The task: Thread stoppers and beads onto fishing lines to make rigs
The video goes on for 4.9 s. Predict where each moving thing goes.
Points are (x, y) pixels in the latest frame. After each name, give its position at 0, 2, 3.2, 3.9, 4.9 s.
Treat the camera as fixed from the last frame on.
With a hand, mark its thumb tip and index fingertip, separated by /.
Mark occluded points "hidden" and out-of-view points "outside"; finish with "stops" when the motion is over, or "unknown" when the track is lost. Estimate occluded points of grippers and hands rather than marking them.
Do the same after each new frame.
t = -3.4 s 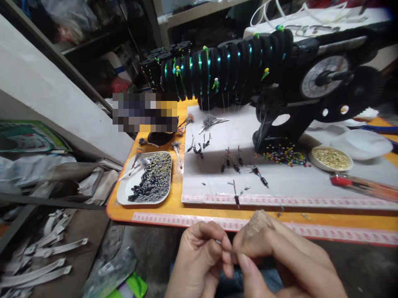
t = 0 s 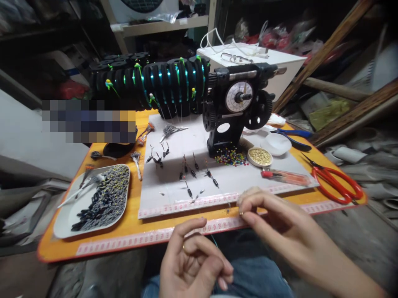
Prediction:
fishing line rig with black sleeve and stoppers: hidden (188, 217) (197, 216) (208, 214) (176, 210)
right hand: (245, 210)/(245, 219) (245, 283)/outside (208, 250)/(223, 245) (231, 252)/(225, 255) (222, 236)/(219, 251)

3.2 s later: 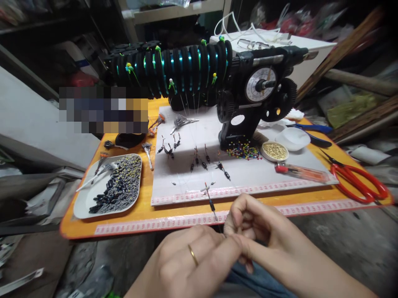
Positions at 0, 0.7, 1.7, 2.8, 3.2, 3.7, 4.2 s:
fishing line rig with black sleeve and stoppers: (211, 204) (224, 203) (193, 197) (195, 193) (191, 192) (197, 190) hidden
left hand: (235, 265)/(250, 247) (206, 236)/(212, 235) (209, 221)/(216, 227) (220, 217)/(226, 223) (222, 222)/(229, 222) (237, 227)/(239, 222) (221, 209)/(222, 215)
right hand: (222, 237)/(237, 234) (246, 240)/(241, 243) (240, 224)/(243, 235) (238, 223)/(233, 244) (231, 222)/(241, 242) unknown

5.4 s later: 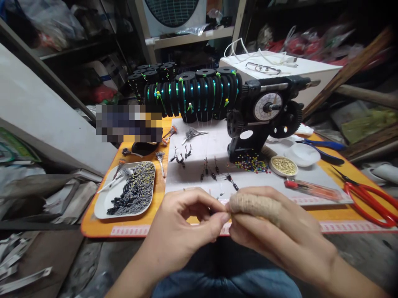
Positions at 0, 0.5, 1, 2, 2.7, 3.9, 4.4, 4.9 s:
small gold ring bead: hidden (226, 207) hidden hidden (226, 217) hidden (225, 213) (221, 211)
left hand: (230, 218)/(227, 218) (218, 210)/(223, 215) (219, 209)/(229, 212) (218, 217)/(228, 227) (218, 219)/(227, 228) (226, 222)/(232, 227) (222, 218)/(227, 222) (222, 220)/(225, 224)
right hand: (233, 221)/(229, 230) (235, 210)/(229, 209) (243, 209)/(225, 204) (250, 214)/(250, 223) (246, 227)/(228, 215) (248, 220)/(233, 217) (235, 215)/(226, 218) (234, 230)/(229, 242)

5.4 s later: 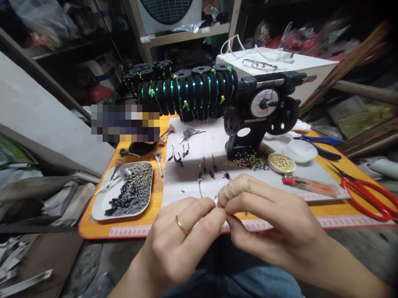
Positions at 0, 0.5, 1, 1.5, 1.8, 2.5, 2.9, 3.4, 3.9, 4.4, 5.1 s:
fishing line rig with black sleeve and stoppers: (200, 190) (203, 192) (206, 194) (210, 196) (203, 197) (202, 193) (211, 198) (215, 206) (204, 198) (210, 198) (215, 189)
small gold ring bead: (214, 207) (210, 205) (208, 212) (208, 206) (217, 214) (221, 215) (219, 214) (222, 224) (218, 219) (226, 223) hidden
left hand: (215, 222)/(230, 219) (203, 208)/(208, 208) (211, 216)/(203, 214) (215, 211)/(207, 212) (212, 220)/(215, 223) (213, 219)/(224, 219) (216, 216)/(219, 218) (222, 221)/(220, 227) (218, 221)/(217, 223) (227, 225)/(223, 228) (208, 205)/(215, 206)
right hand: (229, 215)/(225, 226) (218, 208)/(206, 209) (211, 214)/(209, 215) (222, 210)/(210, 209) (221, 212)/(220, 219) (227, 213)/(227, 222) (227, 216)/(223, 224) (230, 222)/(223, 229) (228, 221)/(222, 218) (236, 222)/(228, 226) (232, 201)/(229, 206)

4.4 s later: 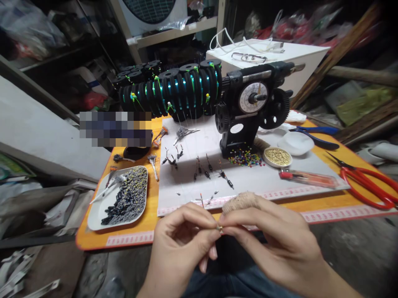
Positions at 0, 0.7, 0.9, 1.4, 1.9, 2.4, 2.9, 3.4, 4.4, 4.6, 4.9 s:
fishing line rig with black sleeve and stoppers: (203, 202) (211, 190) (207, 192) (210, 193) (211, 193) (215, 192) (220, 190) (224, 188) (224, 187) (222, 189) (221, 190)
left hand: (220, 229)/(216, 233) (204, 208)/(210, 208) (205, 203)/(210, 205) (210, 202)/(216, 205) stops
right hand: (230, 225)/(220, 230) (228, 201)/(225, 207) (228, 199)/(224, 203) (232, 199)/(230, 202) (233, 199)/(230, 203) (240, 199)/(235, 202) (243, 198)/(240, 202) (246, 200)/(242, 202) (245, 202)/(241, 201) (244, 202)/(242, 202) (243, 198)/(241, 199)

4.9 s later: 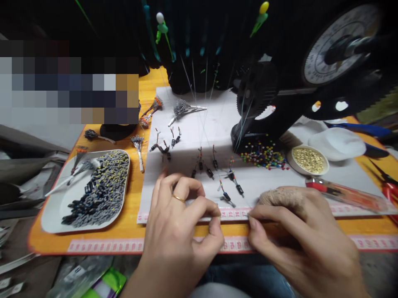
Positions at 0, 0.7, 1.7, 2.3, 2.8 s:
fishing line rig with black sleeve and stoppers: (226, 197) (241, 240) (235, 241) (251, 248) (269, 239)
left hand: (209, 210)/(216, 218) (250, 282)/(264, 270) outside outside outside
right hand: (255, 211)/(253, 214) (286, 290)/(274, 288) outside outside outside/(256, 296)

